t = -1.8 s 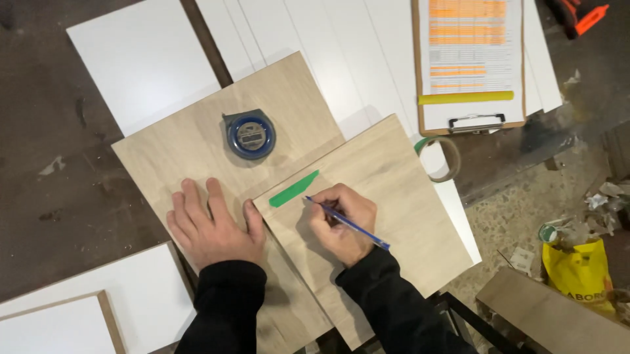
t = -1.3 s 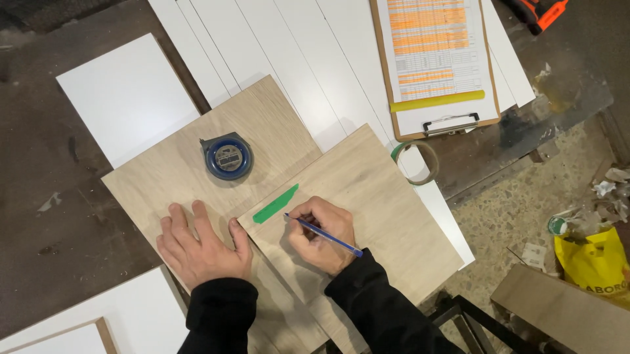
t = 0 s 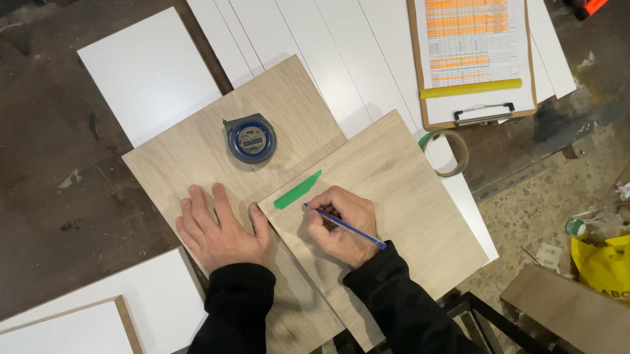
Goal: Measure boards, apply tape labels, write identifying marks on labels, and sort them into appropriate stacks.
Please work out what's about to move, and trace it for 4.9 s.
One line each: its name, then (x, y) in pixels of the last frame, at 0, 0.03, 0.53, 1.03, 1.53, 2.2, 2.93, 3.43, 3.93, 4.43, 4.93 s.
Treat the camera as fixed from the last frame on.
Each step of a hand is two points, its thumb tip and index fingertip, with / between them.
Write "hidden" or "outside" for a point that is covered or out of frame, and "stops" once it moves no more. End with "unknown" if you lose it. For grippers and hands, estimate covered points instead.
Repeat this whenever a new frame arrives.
blue ballpoint pen: (345, 226) (346, 226) (346, 227) (343, 244) (328, 230) (322, 229) (325, 226) (325, 224) (327, 223) (332, 223) (332, 222)
right hand: (312, 209)/(316, 207) (312, 209)/(316, 206) (313, 211)/(315, 207) (303, 218)/(309, 218) (289, 216)/(291, 209) (282, 215)/(287, 209) (285, 210)/(290, 204) (287, 208)/(291, 202) (288, 207)/(293, 201) (294, 206)/(298, 200) (295, 203)/(299, 199)

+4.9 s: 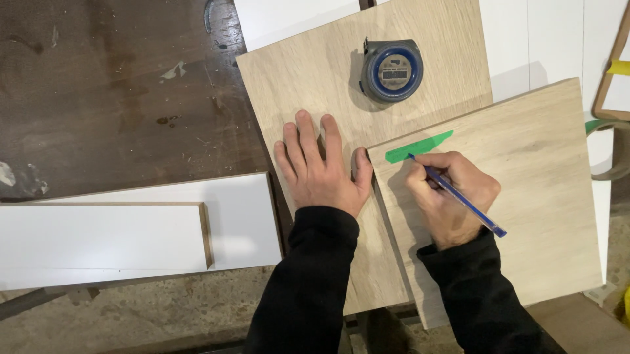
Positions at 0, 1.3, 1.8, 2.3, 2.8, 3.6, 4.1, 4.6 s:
blue ballpoint pen: (458, 195) (474, 196) (471, 200) (471, 197) (477, 194) (474, 196) (478, 194) (480, 194)
right hand: (418, 161)/(424, 157) (432, 157)/(439, 155) (433, 173)/(437, 170) (432, 173)/(440, 169) (434, 172)/(436, 166) stops

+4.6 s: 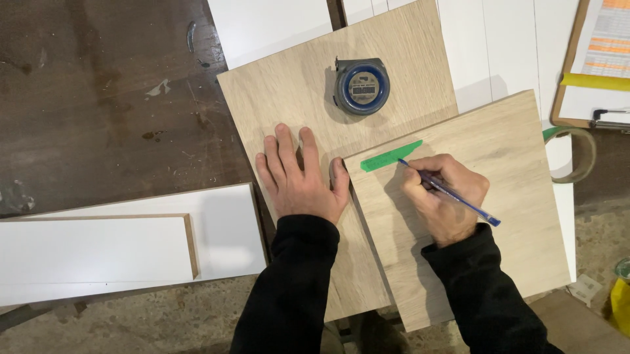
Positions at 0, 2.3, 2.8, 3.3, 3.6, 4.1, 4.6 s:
small square oak board with green label: (489, 204) hidden hidden outside outside outside outside
left hand: (336, 162)/(304, 131) outside unknown

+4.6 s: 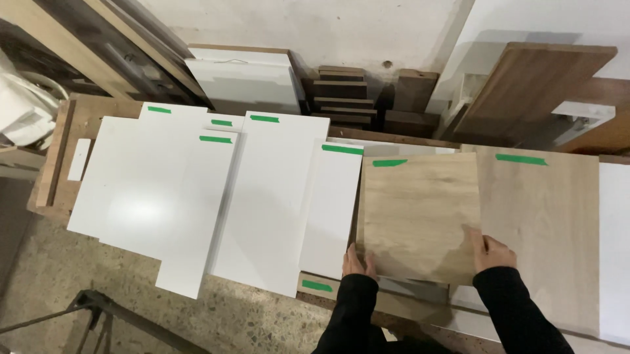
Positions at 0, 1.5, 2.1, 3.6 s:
small square oak board with green label: (421, 218) (417, 190) (399, 201) hidden
left hand: (371, 253)/(351, 243) (402, 239)/(397, 248) (392, 245)/(393, 247) (443, 286)/(395, 215)
right hand: (472, 233)/(478, 238) (407, 148)/(423, 116) (387, 165)/(411, 149) (488, 289)/(521, 231)

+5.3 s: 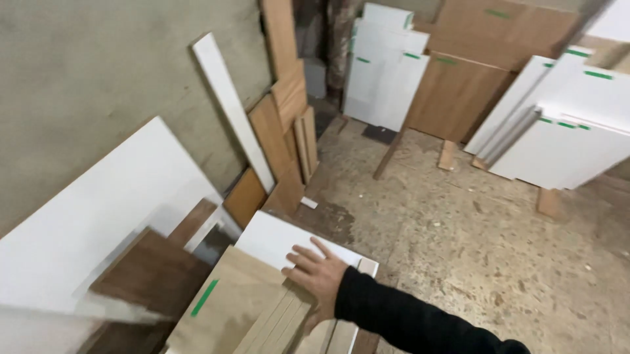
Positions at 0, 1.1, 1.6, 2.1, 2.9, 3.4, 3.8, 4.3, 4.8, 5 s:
stack of small oak boards: (278, 323) (318, 284) (446, 256) (486, 196) (463, 118) (453, 122) (457, 119) (451, 122) (449, 123) (449, 127)
right hand: (306, 334)/(286, 263) (334, 274)/(316, 276) (497, 263)/(442, 246) (590, 184)/(542, 178) (507, 110)/(494, 119) (494, 109)/(482, 113) (500, 108)/(485, 109) (490, 113)/(483, 117) (466, 135)/(468, 109) (466, 140)/(468, 117)

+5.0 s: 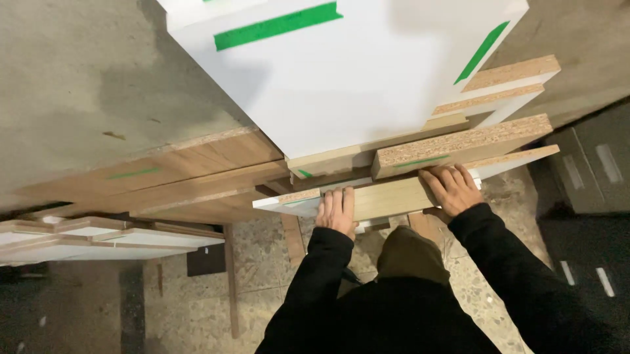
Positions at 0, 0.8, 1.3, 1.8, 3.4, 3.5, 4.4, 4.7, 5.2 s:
stack of small oak boards: (392, 198) (378, 204) (393, 203) (393, 203) hidden hidden hidden hidden hidden
left hand: (357, 222)/(349, 185) (343, 226)/(335, 195) (336, 252)/(322, 226) (306, 287)/(286, 272) outside outside outside outside outside
right hand: (427, 211)/(424, 169) (411, 216)/(409, 173) (453, 241)/(492, 209) (403, 280)/(400, 249) unknown

